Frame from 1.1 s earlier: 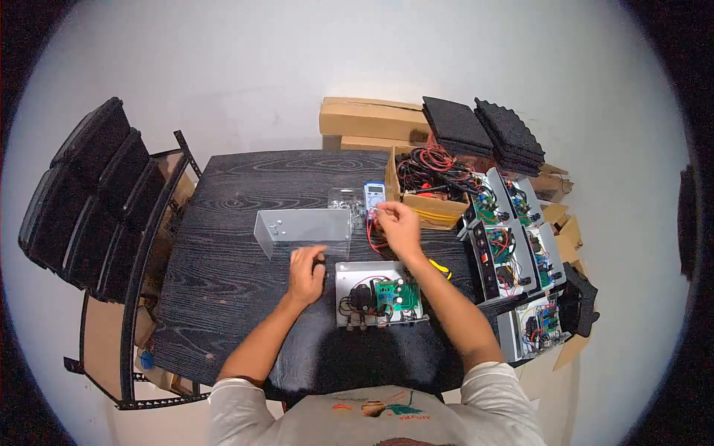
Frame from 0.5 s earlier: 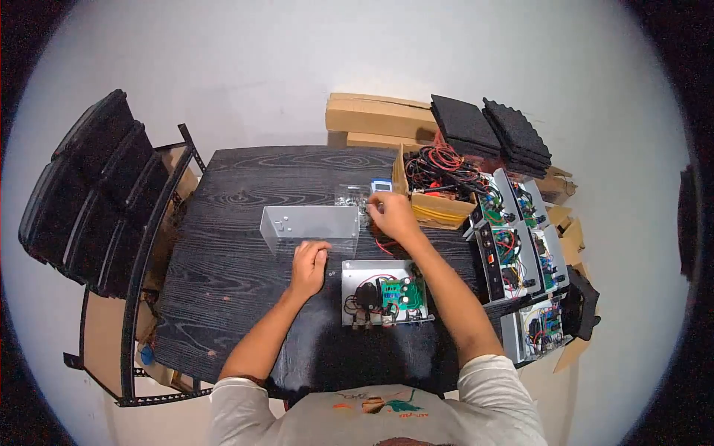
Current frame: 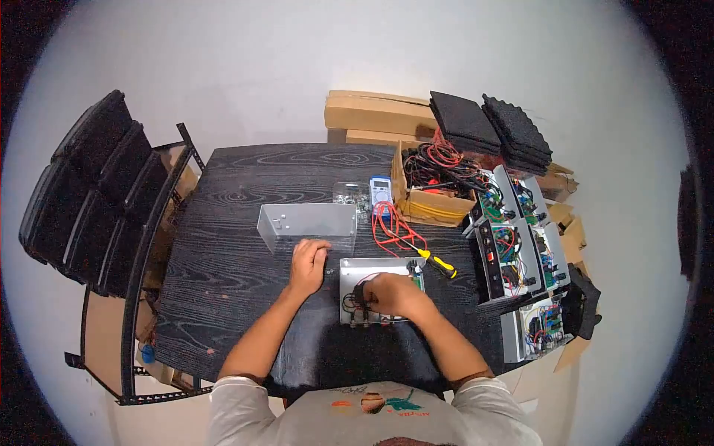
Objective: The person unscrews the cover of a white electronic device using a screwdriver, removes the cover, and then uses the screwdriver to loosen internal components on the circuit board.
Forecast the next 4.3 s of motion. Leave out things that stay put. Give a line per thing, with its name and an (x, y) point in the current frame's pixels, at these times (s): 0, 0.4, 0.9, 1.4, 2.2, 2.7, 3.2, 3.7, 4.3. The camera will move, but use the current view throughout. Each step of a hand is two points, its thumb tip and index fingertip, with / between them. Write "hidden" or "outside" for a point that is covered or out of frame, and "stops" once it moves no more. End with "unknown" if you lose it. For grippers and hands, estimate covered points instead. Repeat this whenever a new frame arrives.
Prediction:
left hand: (323, 249)/(327, 246) (336, 261)/(335, 252) (353, 277)/(352, 274) (345, 270)/(344, 265) (325, 268)/(331, 261) (326, 274)/(331, 270) (328, 271)/(326, 267) (349, 266)/(352, 255) (347, 267)/(349, 254)
right hand: (374, 305)/(372, 298) (373, 309)/(371, 302) (362, 277)/(362, 272) (377, 252)/(373, 247) (364, 200)/(363, 196) (373, 212)/(371, 204) (374, 263)/(364, 258) (397, 237)/(381, 231) (385, 182)/(370, 181)

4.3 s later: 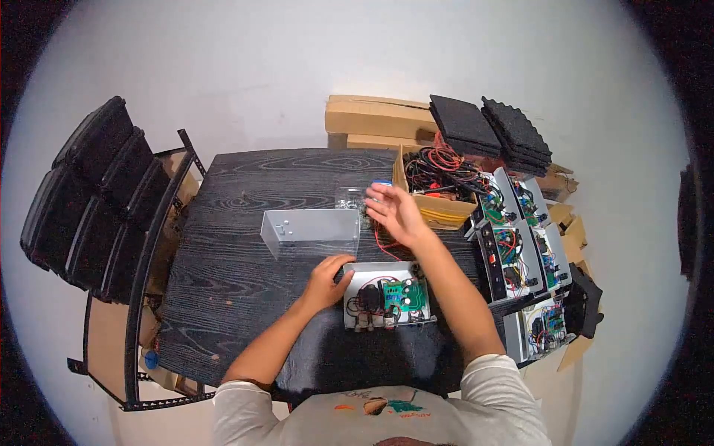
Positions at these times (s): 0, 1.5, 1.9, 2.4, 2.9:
open white electronic device with green circuit board: (386, 295) (373, 302) stops
yellow and black screwdriver: hidden (397, 259) (371, 265) stops
red multimeter test leads: (383, 239) (383, 239) (400, 226) (390, 234) (390, 236)
left hand: (351, 272)/(353, 258) (336, 270)/(341, 267) stops
right hand: (387, 186)/(372, 185) (405, 266)/(401, 256) (386, 259)/(384, 249) (392, 246)/(394, 226) (385, 240)/(388, 220)

